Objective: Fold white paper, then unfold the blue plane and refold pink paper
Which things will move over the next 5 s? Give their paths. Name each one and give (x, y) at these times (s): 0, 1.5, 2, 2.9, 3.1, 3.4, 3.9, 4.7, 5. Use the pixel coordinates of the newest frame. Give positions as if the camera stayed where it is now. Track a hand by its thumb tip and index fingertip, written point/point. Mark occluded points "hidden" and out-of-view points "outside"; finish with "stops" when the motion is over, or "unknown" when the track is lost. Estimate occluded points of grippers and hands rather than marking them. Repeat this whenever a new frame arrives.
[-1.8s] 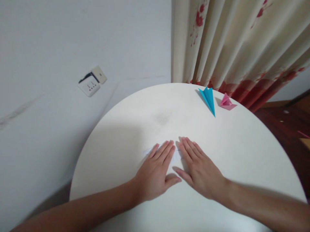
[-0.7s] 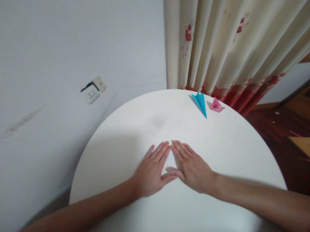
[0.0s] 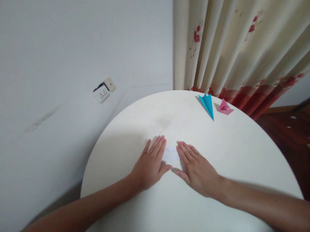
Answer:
white folded paper: (170, 155) (171, 150) (167, 146) (178, 145) stops
left hand: (172, 167)/(169, 143) (168, 139)/(172, 136) (160, 132)/(164, 133) (173, 147)/(176, 148) (173, 145)/(176, 146) (173, 143)/(175, 145) (173, 143)/(174, 145) stops

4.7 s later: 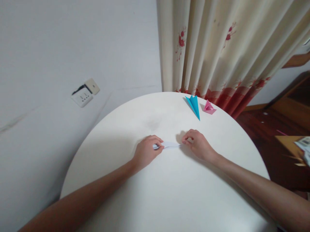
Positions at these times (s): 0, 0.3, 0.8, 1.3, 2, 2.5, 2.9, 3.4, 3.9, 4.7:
left hand: (162, 146)/(162, 148) (162, 146)/(162, 148) (162, 145)/(162, 148) (161, 145)/(160, 149) (159, 148)/(174, 145) stops
right hand: (184, 141)/(182, 144) (181, 146)/(180, 149) (183, 144)/(182, 147) (183, 144)/(183, 146) (183, 144)/(185, 145) (189, 141)/(185, 141) (186, 144)/(184, 147) (189, 146)/(184, 149) (188, 144)/(184, 146) (189, 143)/(185, 145)

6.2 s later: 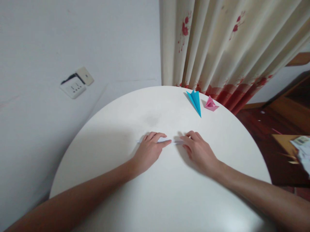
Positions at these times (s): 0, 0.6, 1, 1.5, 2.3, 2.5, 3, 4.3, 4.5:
white folded paper: (166, 139) (170, 141) (168, 142) (168, 141) (170, 148) (171, 146) (172, 154) (172, 160) (173, 161)
left hand: (160, 146)/(172, 141) (163, 147)/(169, 144) (163, 145)/(170, 138) (161, 142)/(167, 134) (172, 148)/(175, 148) (172, 149)/(176, 149) (174, 152)/(172, 166) (177, 154)/(178, 167) (177, 155)/(179, 168)
right hand: (185, 147)/(178, 141) (181, 143)/(178, 144) (178, 143)/(174, 141) (178, 141)/(173, 141) (175, 144)/(173, 152) (174, 146)/(170, 152) (175, 151)/(172, 151) (178, 149)/(179, 152) (181, 148)/(182, 149)

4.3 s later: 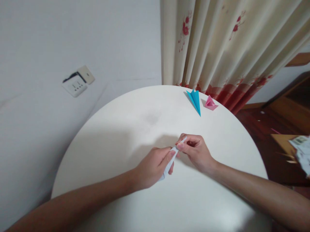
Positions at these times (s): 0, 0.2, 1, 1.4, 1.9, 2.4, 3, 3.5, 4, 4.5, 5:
white folded paper: (172, 157) (173, 158) (172, 154) (171, 151) (167, 153) (171, 153) (170, 159) (171, 164) (171, 166) (168, 157) (170, 152)
left hand: (176, 151)/(177, 164) (176, 152)/(178, 165) (177, 150)/(178, 154) (174, 145)/(177, 153) (174, 143)/(176, 152) (175, 147)/(174, 152) (172, 147)/(168, 158) (177, 149)/(178, 162) (178, 149)/(178, 161) (172, 142)/(173, 152) (177, 149)/(179, 156)
right hand: (177, 146)/(178, 149) (180, 145)/(182, 146) (178, 139)/(178, 146) (180, 136)/(178, 140) (174, 141)/(172, 144) (176, 141)/(176, 146) (174, 145)/(174, 150) (175, 144)/(175, 152) (177, 139)/(179, 147) (177, 137)/(172, 143) (174, 142)/(174, 149)

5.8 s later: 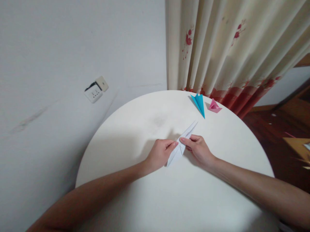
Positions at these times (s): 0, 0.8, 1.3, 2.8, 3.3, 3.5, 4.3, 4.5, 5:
white folded paper: (180, 147) (182, 149) (184, 147) (183, 145) (181, 147) (173, 138) (176, 140) stops
left hand: (178, 143)/(172, 154) (181, 147)/(174, 157) (180, 148)/(183, 147) (179, 145)/(180, 150) (176, 142)/(181, 150) (172, 137)/(177, 143) (173, 147)/(175, 130) (174, 149)/(175, 139) (173, 143)/(170, 143)

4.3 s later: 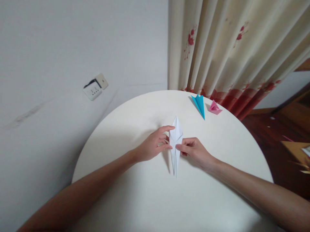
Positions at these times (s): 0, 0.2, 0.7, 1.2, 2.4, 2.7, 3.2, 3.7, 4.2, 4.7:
white folded paper: (175, 141) (175, 142) (174, 142) (174, 142) (174, 139) (175, 140) (170, 137) (174, 139) (161, 126) (160, 126)
left hand: (172, 148)/(174, 131) (173, 150)/(174, 140) (172, 144)/(169, 143) (173, 143)/(169, 142) (171, 135)/(176, 142) (164, 127)/(171, 128) (174, 138)/(179, 138) (177, 141)/(182, 141) (164, 126)/(168, 125) (164, 127)/(167, 126)
right hand: (176, 146)/(179, 153) (175, 146)/(179, 153) (175, 147)/(170, 152) (173, 155)/(171, 157) (174, 152)/(173, 156) (173, 153)/(173, 157) (172, 155)/(168, 159) (172, 152)/(168, 159) (172, 154)/(170, 162) (171, 153)/(169, 156)

